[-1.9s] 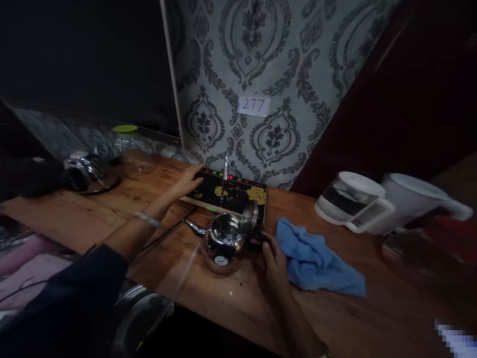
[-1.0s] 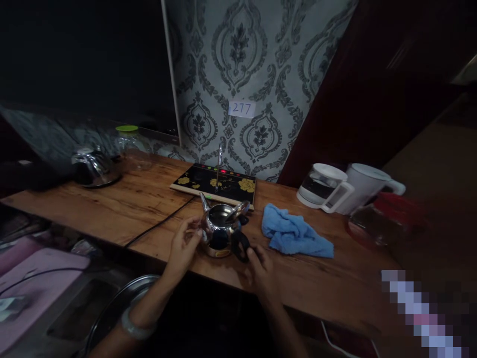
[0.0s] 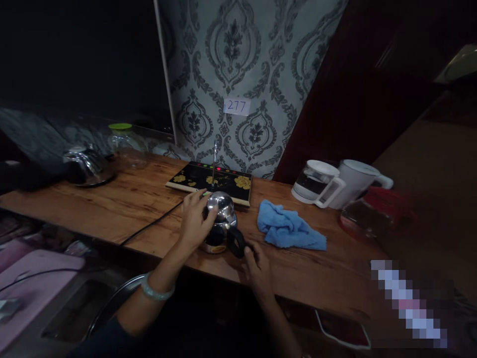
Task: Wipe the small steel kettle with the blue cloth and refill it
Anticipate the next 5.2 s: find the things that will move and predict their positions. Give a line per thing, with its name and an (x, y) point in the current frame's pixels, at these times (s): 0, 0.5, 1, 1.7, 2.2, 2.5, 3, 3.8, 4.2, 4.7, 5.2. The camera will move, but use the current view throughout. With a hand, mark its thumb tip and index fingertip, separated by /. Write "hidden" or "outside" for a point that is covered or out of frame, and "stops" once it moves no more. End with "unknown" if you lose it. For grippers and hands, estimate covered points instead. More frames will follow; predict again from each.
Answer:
small round steel kettle with black handle: (219, 223) (218, 225) (219, 226) (219, 227) (221, 229) (224, 229) (226, 226) (215, 223) (215, 223) (229, 229) (224, 231)
blue cloth: (288, 228) (288, 228) (288, 228) (288, 228) (288, 228) (288, 228) (285, 222) (252, 244) (170, 231) (208, 232) (197, 211)
left hand: (215, 206)/(215, 196) (213, 209)/(213, 198) (213, 213)/(213, 197) (201, 227)/(195, 207) (211, 237)/(203, 216) (214, 239)/(203, 217) (217, 238)/(205, 214) (236, 287)/(232, 239) (183, 235)/(178, 226) (212, 250)/(217, 229) (208, 230)/(204, 207)
right hand: (246, 247)/(241, 243) (247, 247)/(241, 242) (246, 247)/(241, 243) (240, 246)/(236, 243) (242, 246)/(239, 248) (247, 243)/(244, 245) (277, 230)/(285, 210) (263, 273)/(270, 242) (244, 264)/(238, 243) (249, 241)/(247, 238) (243, 236)/(241, 240)

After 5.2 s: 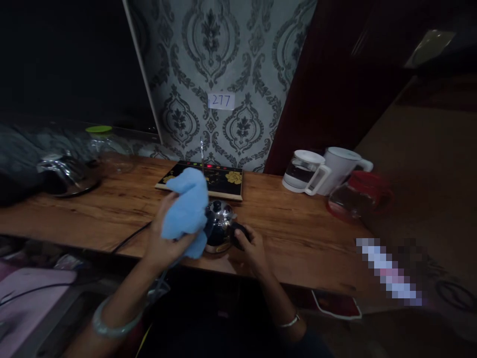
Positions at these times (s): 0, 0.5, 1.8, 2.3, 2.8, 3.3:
small round steel kettle with black handle: (218, 228) (223, 226) (218, 226) (221, 230) (222, 227) (227, 222)
blue cloth: (186, 211) (219, 212) (183, 225) (193, 225) (200, 226) (206, 229)
left hand: (200, 228)/(193, 206) (219, 226)/(219, 208) (191, 227)/(184, 216) unknown

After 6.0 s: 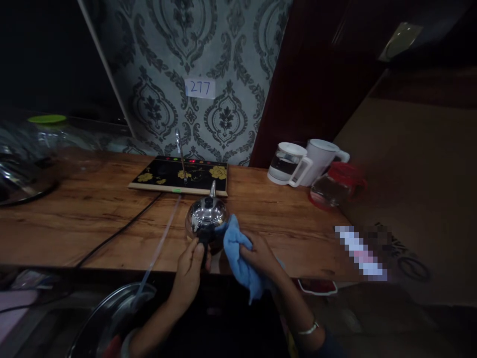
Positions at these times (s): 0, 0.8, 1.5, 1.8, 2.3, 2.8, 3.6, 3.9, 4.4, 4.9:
blue cloth: (241, 258) (167, 226) (182, 241) (169, 264) (244, 241) (245, 244) (248, 266) (209, 298) (179, 235) (175, 226)
left hand: (205, 243)/(209, 254) (176, 207)/(170, 195) (183, 236)/(183, 228) (171, 257)/(166, 247) (198, 246)/(198, 235) (207, 247)/(211, 254) (201, 249)/(199, 253) (217, 319)/(201, 259) (178, 205)/(171, 189) (195, 190)/(194, 188)
right hand: (239, 245)/(233, 246) (213, 251)/(212, 237) (203, 254)/(210, 239) (205, 260)/(213, 237) (238, 244)/(250, 219) (241, 224)/(240, 211) (245, 254)/(238, 250) (207, 292)/(198, 260) (208, 259)/(206, 248) (195, 257)/(192, 252)

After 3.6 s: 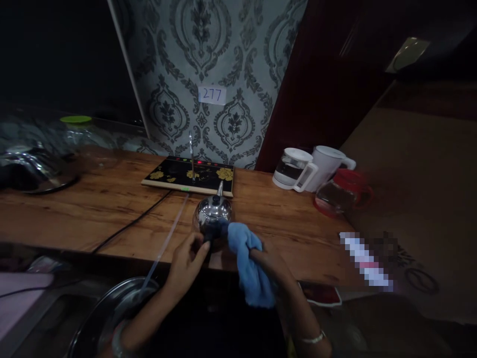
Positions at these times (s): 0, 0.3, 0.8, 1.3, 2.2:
small round steel kettle with black handle: (213, 219) (213, 220) (214, 219) (212, 220) (224, 218)
blue cloth: (250, 263) (214, 284) (187, 228) (183, 221) (200, 255)
left hand: (207, 242)/(204, 247) (220, 304)/(208, 249) (188, 200)/(181, 185) (203, 188)/(202, 187) (200, 232)/(195, 220)
right hand: (248, 250)/(242, 246) (212, 279)/(204, 250) (213, 253)/(211, 243) (201, 249)/(199, 245) (230, 237)/(228, 244)

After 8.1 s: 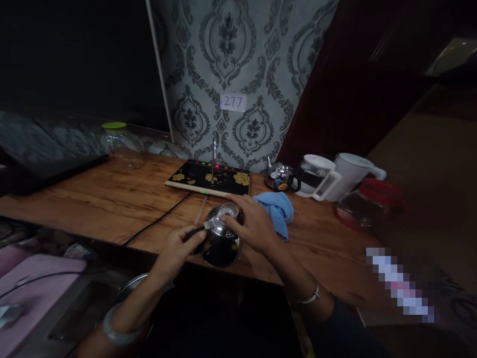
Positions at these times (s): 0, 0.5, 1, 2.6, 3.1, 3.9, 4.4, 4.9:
larger steel gooseneck kettle with hinged lid: (222, 237) (219, 242) (225, 226) (221, 209) (218, 210) (220, 216) (220, 213) (214, 211)
left hand: (207, 232)/(206, 238) (207, 237)/(207, 243) (207, 232)/(202, 243) (208, 220)/(205, 203) (205, 229)/(203, 211) (205, 237)/(202, 219) (207, 232)/(204, 216) (191, 189)/(187, 199)
right hand: (223, 216)/(224, 200) (208, 222)/(209, 211) (214, 254)/(203, 235) (242, 218)/(240, 208) (243, 212)/(238, 203) (245, 211)/(240, 204) (244, 210)/(239, 202) (238, 215)/(235, 208)

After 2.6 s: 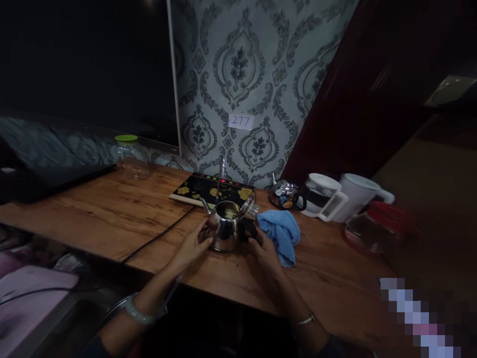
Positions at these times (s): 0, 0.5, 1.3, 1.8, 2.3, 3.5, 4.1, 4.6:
larger steel gooseneck kettle with hinged lid: (227, 227) (224, 228) (225, 234) (225, 232) (219, 228) (221, 232) stops
left hand: (212, 238)/(210, 220) (209, 249)/(208, 229) (208, 257)/(206, 236) (211, 252)/(208, 233) (197, 205)/(192, 214) (193, 183)/(203, 179) (204, 180)/(205, 181) (210, 180)/(209, 176)

